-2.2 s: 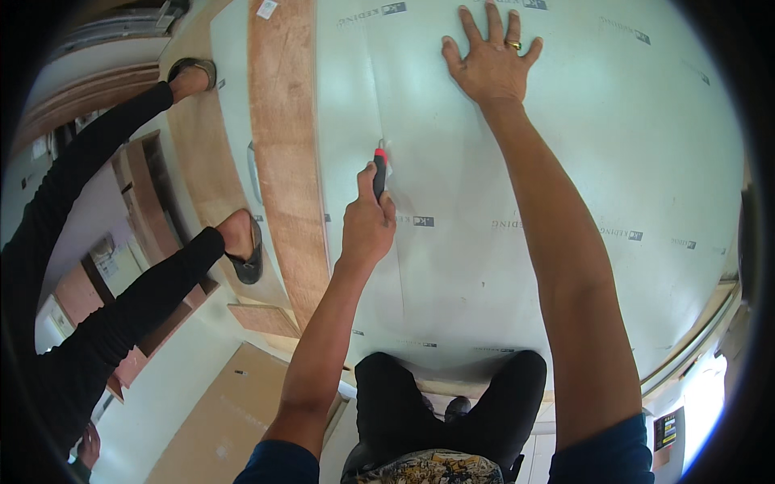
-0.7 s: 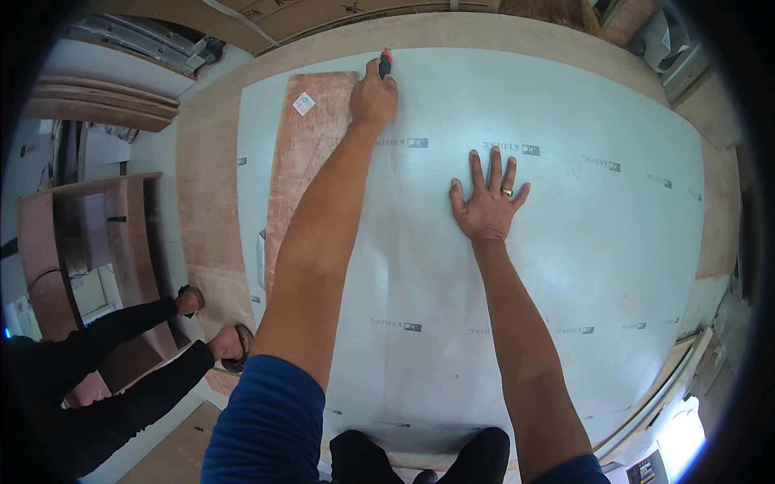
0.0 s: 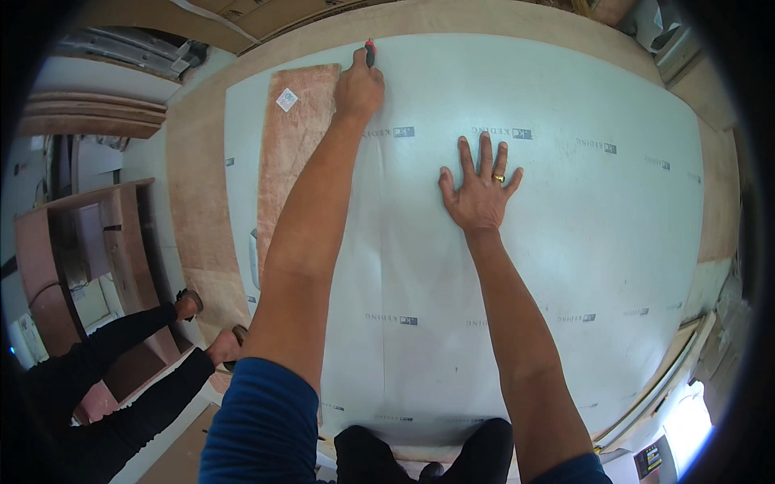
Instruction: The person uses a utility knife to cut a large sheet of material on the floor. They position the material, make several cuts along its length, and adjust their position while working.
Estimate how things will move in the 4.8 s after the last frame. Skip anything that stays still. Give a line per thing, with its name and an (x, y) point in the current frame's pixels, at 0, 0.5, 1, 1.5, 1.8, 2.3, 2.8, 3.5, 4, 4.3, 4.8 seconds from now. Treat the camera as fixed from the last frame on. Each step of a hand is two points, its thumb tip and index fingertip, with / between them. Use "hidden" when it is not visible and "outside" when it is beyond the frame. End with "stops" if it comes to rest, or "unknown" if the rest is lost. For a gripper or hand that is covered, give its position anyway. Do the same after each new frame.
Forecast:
red and black utility knife: (369, 56) (366, 58) (362, 84) (369, 157) (362, 106) (360, 54) (363, 54) (362, 55) (362, 54) (368, 51) (361, 53)
left hand: (376, 70)/(363, 54) (368, 71)/(361, 55) (366, 106)/(355, 89) (372, 178)/(361, 154) (364, 129)/(354, 103) (366, 71)/(353, 51) (367, 68)/(354, 50) (367, 68)/(354, 50) (367, 67)/(355, 50) stops

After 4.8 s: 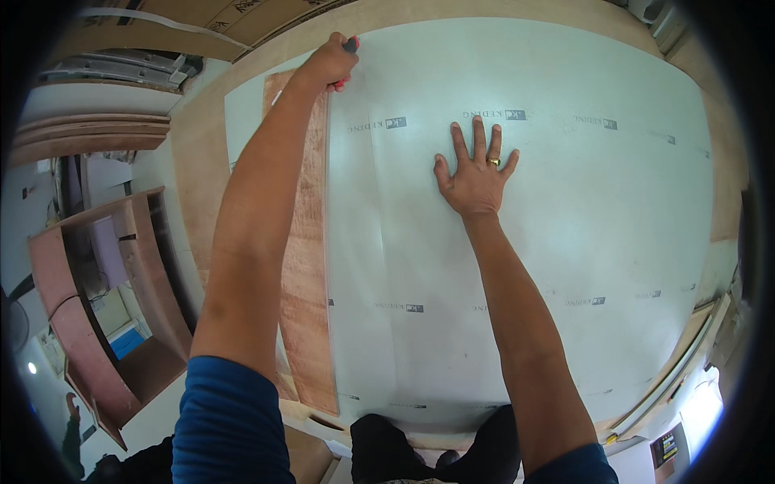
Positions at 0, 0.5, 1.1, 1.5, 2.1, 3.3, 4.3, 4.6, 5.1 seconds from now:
red and black utility knife: (350, 48) (356, 58) (341, 149) (374, 217) (376, 213) (386, 301) (381, 272) (384, 280) (386, 298)
left hand: (359, 56)/(350, 46) (361, 71)/(352, 57) (355, 155)/(346, 143) (378, 234)/(363, 209) (382, 242)/(365, 213) (389, 320)/(377, 296) (389, 295)/(374, 268) (391, 302)/(374, 278) (385, 318)/(377, 292)

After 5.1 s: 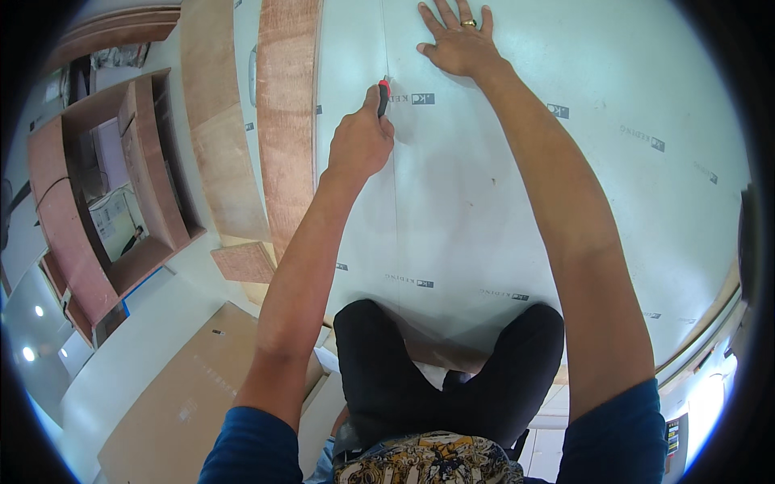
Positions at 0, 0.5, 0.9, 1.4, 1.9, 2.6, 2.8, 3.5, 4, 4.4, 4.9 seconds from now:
red and black utility knife: (383, 98) (387, 148) (391, 176) (388, 215) (390, 229) (374, 60) (382, 59) (376, 7) outside (376, 8) (372, 75)
left hand: (380, 123)/(372, 93) (385, 174)/(376, 140) (390, 197)/(378, 163) (390, 244)/(378, 210) (391, 259)/(377, 225) (378, 83)/(360, 57) (385, 81)/(367, 56) (384, 29)/(369, 12) (392, 20)/outside (374, 24)/(366, 6) (376, 94)/(363, 67)

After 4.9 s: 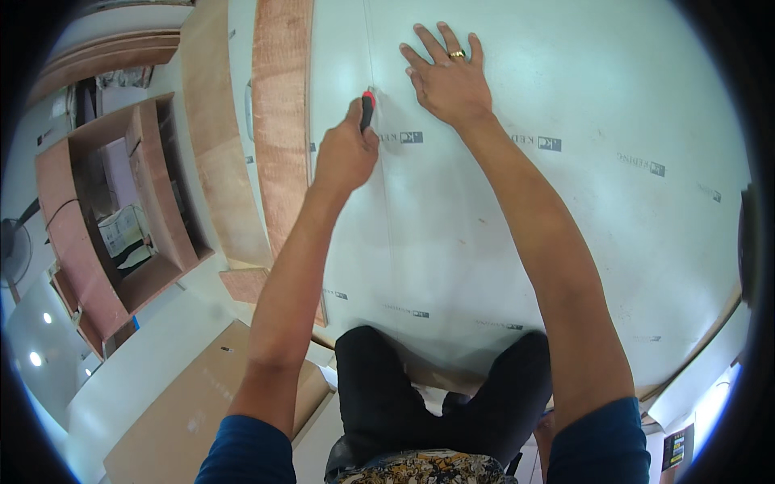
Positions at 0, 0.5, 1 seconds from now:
red and black utility knife: (367, 110) (375, 108) (384, 186)
left hand: (371, 130)/(358, 101) (379, 132)/(363, 102) (382, 215)/(369, 181)

